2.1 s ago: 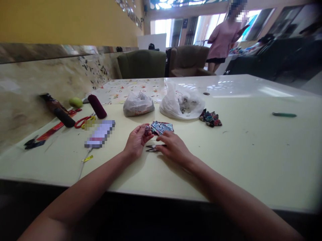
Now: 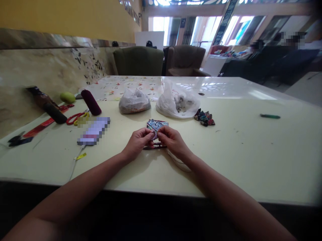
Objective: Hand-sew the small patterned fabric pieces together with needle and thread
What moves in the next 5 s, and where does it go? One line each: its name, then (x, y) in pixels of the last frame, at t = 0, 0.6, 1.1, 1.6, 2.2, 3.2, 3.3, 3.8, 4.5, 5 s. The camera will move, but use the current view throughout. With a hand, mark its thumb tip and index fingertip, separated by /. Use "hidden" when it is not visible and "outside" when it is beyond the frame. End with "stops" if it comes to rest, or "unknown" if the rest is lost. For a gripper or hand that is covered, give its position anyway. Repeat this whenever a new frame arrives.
small folded fabric piece: (155, 135) (155, 135) (157, 133) (189, 117) (200, 120) hidden hidden hidden hidden hidden
blue patterned fabric square: (157, 125) (157, 125) (157, 125) (157, 125) (157, 125) (157, 125) (157, 125) (157, 125) (154, 127) (142, 125)
left hand: (156, 133)/(154, 136) (154, 131)/(155, 136) (157, 135)/(157, 130) (152, 128)/(152, 125) (151, 128)/(151, 126) (144, 124)/(145, 124) (144, 124)/(145, 124) (145, 124)/(148, 126) (145, 125)/(147, 126) (150, 125)/(152, 130)
right hand: (158, 133)/(159, 136) (157, 133)/(162, 140) (158, 131)/(161, 138) (192, 118)/(190, 121) (197, 126)/(194, 126) (196, 119)/(193, 121) (194, 119)/(191, 121) (159, 105)/(157, 108) (162, 129)/(161, 130) (151, 130)/(152, 133)

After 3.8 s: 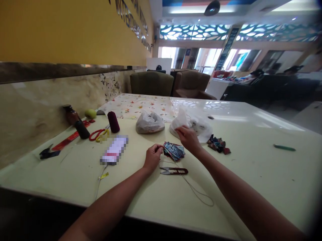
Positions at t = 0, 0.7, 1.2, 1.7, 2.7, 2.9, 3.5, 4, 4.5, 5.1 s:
blue patterned fabric square: (174, 151) (172, 151) (168, 153) (164, 153) (167, 154) (168, 153) (168, 156) (171, 154) stops
left hand: (163, 147)/(165, 148) (163, 148)/(164, 149) (172, 151)/(172, 155) (162, 145)/(161, 151) (167, 150)/(167, 155) (169, 151)/(169, 155) (173, 155)/(174, 154) (170, 155)/(171, 150) (172, 157)/(169, 149) (169, 154)/(166, 155)
right hand: (177, 131)/(174, 132) (178, 152)/(176, 153) (172, 156)/(171, 158) (171, 157)/(167, 149) (170, 158)/(167, 162) (170, 157)/(169, 161) (170, 158)/(175, 164) (170, 155)/(172, 159) (172, 153)/(175, 155) (172, 153)/(175, 152)

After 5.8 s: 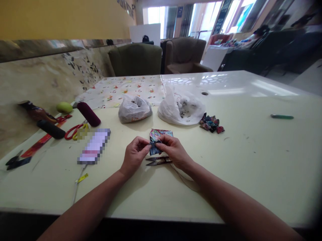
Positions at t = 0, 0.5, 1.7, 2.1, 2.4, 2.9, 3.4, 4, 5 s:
left hand: (151, 146)/(148, 145) (152, 145)/(148, 137) (149, 144)/(147, 146) (151, 145)/(147, 146) (151, 146)/(149, 140) (150, 143)/(148, 136) (150, 145)/(150, 137) (154, 147)/(153, 140) (154, 147)/(154, 147)

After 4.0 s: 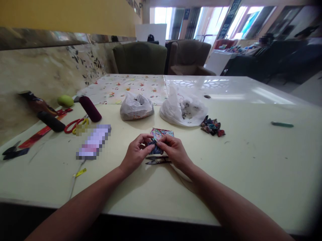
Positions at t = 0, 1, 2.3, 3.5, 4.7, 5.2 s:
left hand: (154, 146)/(153, 139) (155, 146)/(155, 146) (156, 145)/(154, 150) (151, 140)/(147, 144) (155, 145)/(152, 143) (154, 143)/(154, 143)

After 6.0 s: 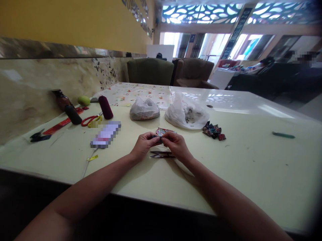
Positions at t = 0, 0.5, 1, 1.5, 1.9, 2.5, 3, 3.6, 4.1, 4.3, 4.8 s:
dark red thread snips: (163, 155) (163, 155) (159, 154) (162, 146) (169, 143) (180, 140) (190, 137) stops
blue patterned fabric square: (157, 139) (151, 135) (146, 130) (145, 130) (154, 139) (152, 135) (139, 125) (134, 122) (132, 121) (133, 123) (141, 126)
needle with dark thread: hidden (185, 173) (185, 173) (185, 173) (181, 168) (177, 165) (169, 139) (218, 145) (233, 150) (238, 146) (222, 172)
left hand: (161, 137)/(159, 137) (157, 132)/(153, 134) (151, 127)/(147, 128) (149, 125)/(145, 127) (160, 137)/(159, 137) (156, 132)/(153, 132) (142, 120)/(140, 122) (137, 118)/(135, 119) (136, 116)/(132, 119) (137, 117)/(133, 119) (147, 123)/(143, 123)
right hand: (162, 138)/(162, 141) (166, 135)/(166, 138) (164, 153)/(163, 154) (167, 145)/(168, 146) (169, 136)/(171, 136) (176, 131)/(174, 133) (177, 132)/(179, 134) (249, 152)/(247, 154) (291, 166)/(294, 169) (313, 165)/outside outside

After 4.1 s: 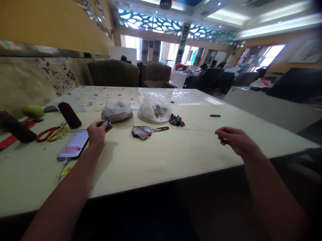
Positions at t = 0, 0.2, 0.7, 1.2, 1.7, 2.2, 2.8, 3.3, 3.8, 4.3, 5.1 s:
blue patterned fabric square: (106, 125) (107, 126) (117, 127) (131, 131) (132, 135) stops
needle with dark thread: (186, 130) (188, 127) (182, 146) (141, 139) (141, 139) stops
left hand: (109, 119)/(106, 122) (111, 120)/(107, 123) (121, 124)/(118, 125) (133, 130)/(130, 131) (137, 132)/(133, 134) (138, 133)/(137, 135) (136, 131)/(135, 133) (136, 132)/(135, 133) stops
right hand: (215, 132)/(217, 134) (222, 129)/(226, 128) (220, 110)/(225, 112) (134, 132)/(136, 132) (137, 133)/(139, 135) (139, 131)/(141, 134) (139, 133)/(138, 134) stops

